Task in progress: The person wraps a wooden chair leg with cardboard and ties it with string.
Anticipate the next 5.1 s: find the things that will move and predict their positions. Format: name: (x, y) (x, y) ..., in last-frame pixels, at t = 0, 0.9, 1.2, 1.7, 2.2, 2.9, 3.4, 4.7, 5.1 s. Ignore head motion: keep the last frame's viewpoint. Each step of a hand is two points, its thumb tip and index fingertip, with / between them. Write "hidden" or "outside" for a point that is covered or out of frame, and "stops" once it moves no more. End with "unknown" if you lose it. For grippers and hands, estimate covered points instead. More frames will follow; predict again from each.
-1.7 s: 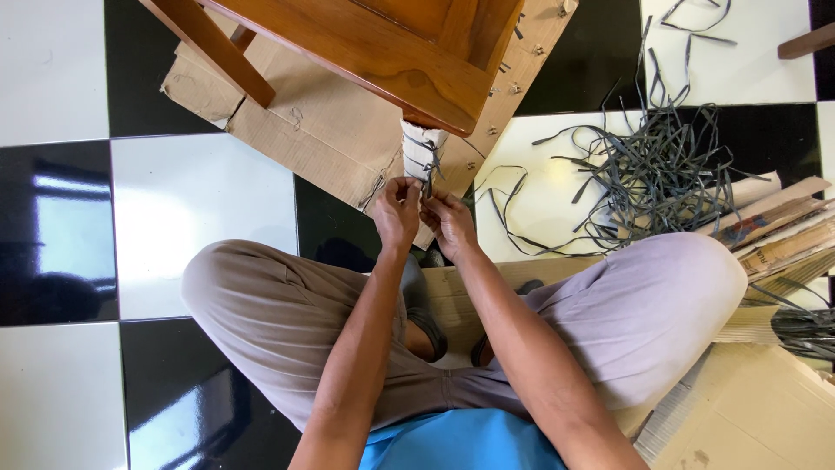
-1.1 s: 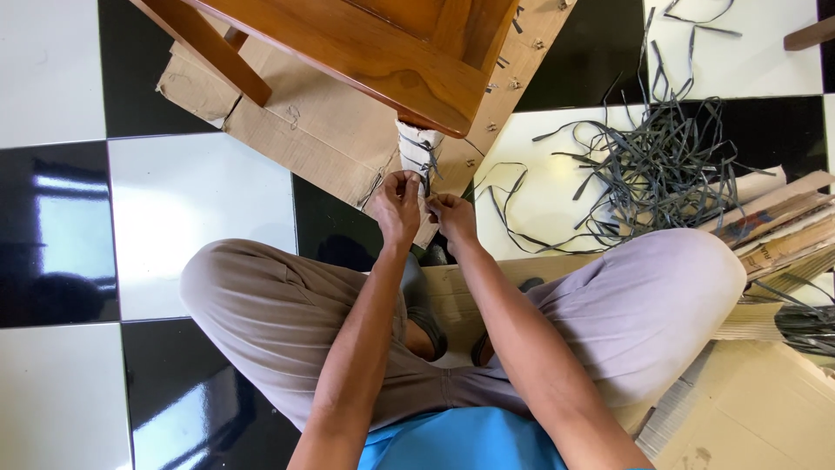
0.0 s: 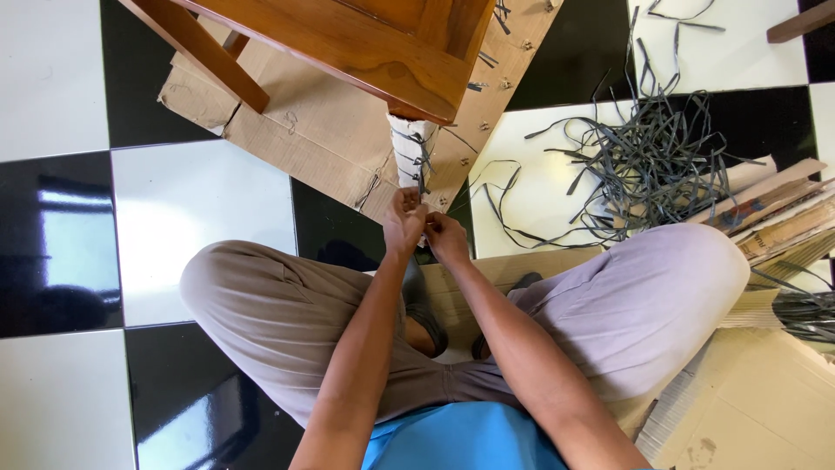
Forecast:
black plastic string: (421, 196) (421, 187) (422, 188) (422, 188) (421, 182) (421, 184) (419, 186) (418, 184) (415, 180)
left hand: (426, 203)/(422, 197) (416, 204)/(410, 187) (415, 198)/(414, 183) (417, 198)/(416, 185) (412, 182)/(411, 181) (414, 182)/(404, 177) (410, 177)/(409, 176) (405, 192)/(416, 195) (427, 199)/(435, 204)
right hand: (423, 226)/(422, 221) (440, 214)/(442, 210) (429, 206)/(423, 195) (423, 211)/(419, 200) (426, 214)/(420, 199) (420, 214)/(422, 206) (419, 212)/(422, 210) (435, 224)/(436, 219) (481, 228)/(486, 224)

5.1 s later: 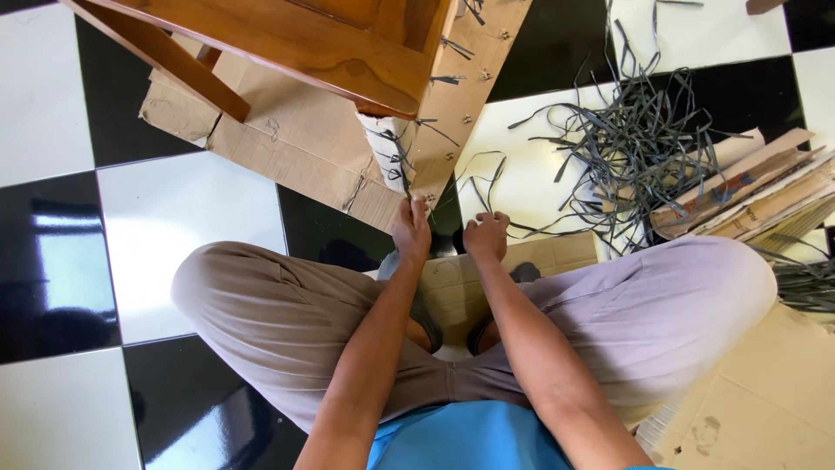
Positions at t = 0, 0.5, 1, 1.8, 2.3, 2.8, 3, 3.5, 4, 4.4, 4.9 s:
black plastic string: (489, 206) (491, 207) (485, 210) (488, 207) (485, 206) (475, 200) (471, 197) (457, 156) (421, 157) (396, 170) (391, 170)
left hand: (414, 197)/(423, 201) (408, 203)/(419, 207) (412, 210)/(418, 212) (431, 218)/(433, 221) (432, 218)/(432, 220) (426, 217)/(427, 217) (419, 217)/(419, 217) (371, 181)/(372, 175) (384, 164)/(396, 151) (387, 180)/(400, 163) (386, 173)/(387, 173)
right hand: (472, 223)/(477, 219) (487, 223)/(485, 216) (488, 218)/(489, 208) (483, 215)/(488, 207) (483, 213)/(491, 212) (478, 203)/(483, 200) (475, 198)/(478, 197) (464, 169)/(466, 169) (428, 158)/(430, 162) (426, 159)/(424, 162) (424, 165)/(424, 171)

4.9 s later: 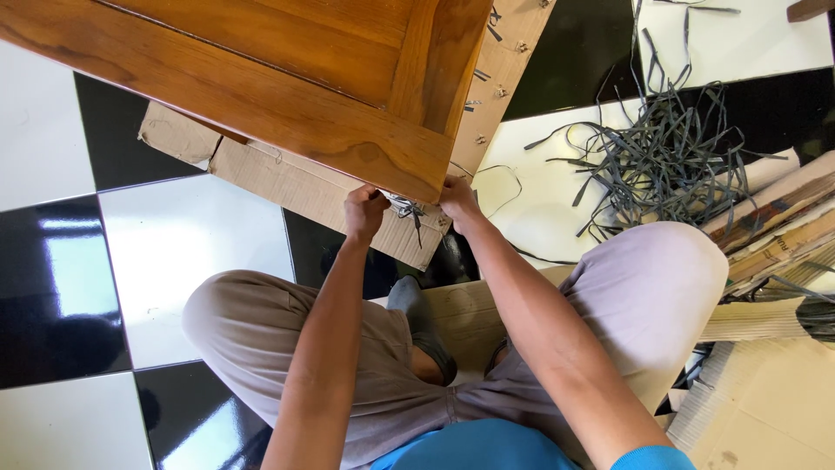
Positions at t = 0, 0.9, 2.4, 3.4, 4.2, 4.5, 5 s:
black plastic string: (393, 198) (424, 188) (413, 221) stops
left hand: (388, 194)/(390, 194) (395, 229)/(393, 231) (416, 233)/(418, 234) (406, 228)/(410, 233) (390, 217)/(410, 220) (409, 233)/(415, 218) (407, 231)/(404, 238)
right hand: (427, 186)/(428, 191) (440, 218)/(441, 216) (410, 234)/(408, 223) (412, 231)/(411, 228) (416, 225)/(418, 221) (419, 230)/(415, 224) (426, 226)/(425, 219)

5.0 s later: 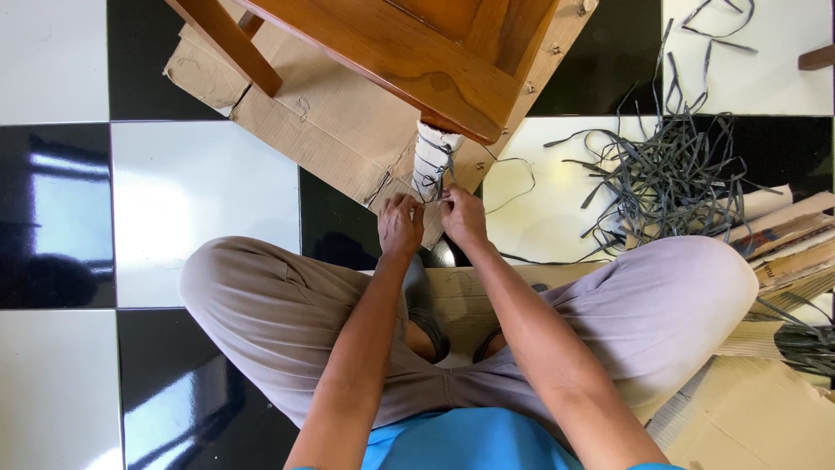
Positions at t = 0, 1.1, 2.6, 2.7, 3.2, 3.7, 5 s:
left hand: (422, 206)/(418, 212) (409, 204)/(413, 200) (425, 193)/(424, 193) stops

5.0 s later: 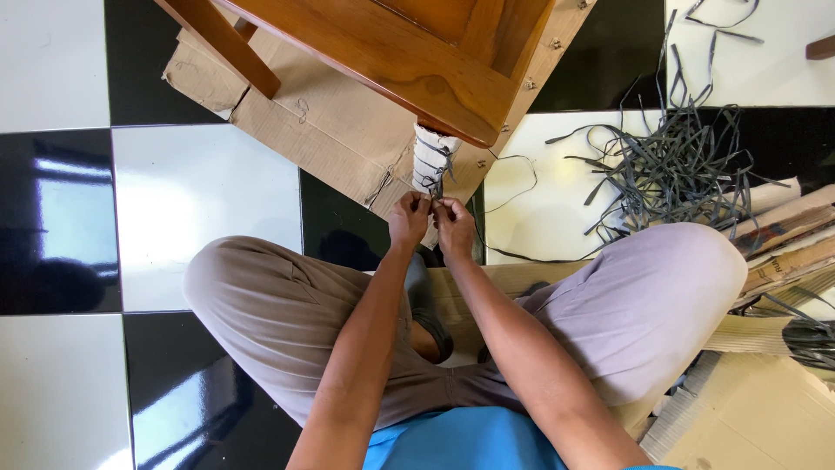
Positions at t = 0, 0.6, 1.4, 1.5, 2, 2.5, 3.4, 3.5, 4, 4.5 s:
left hand: (427, 198)/(428, 203) (427, 203)/(428, 206) (429, 205)/(430, 202) (428, 204)/(431, 200) (424, 201)/(427, 195) (423, 200)/(424, 196) (410, 186)/(407, 187) (409, 185)/(407, 185) (419, 186)/(419, 184) (425, 188)/(427, 182)

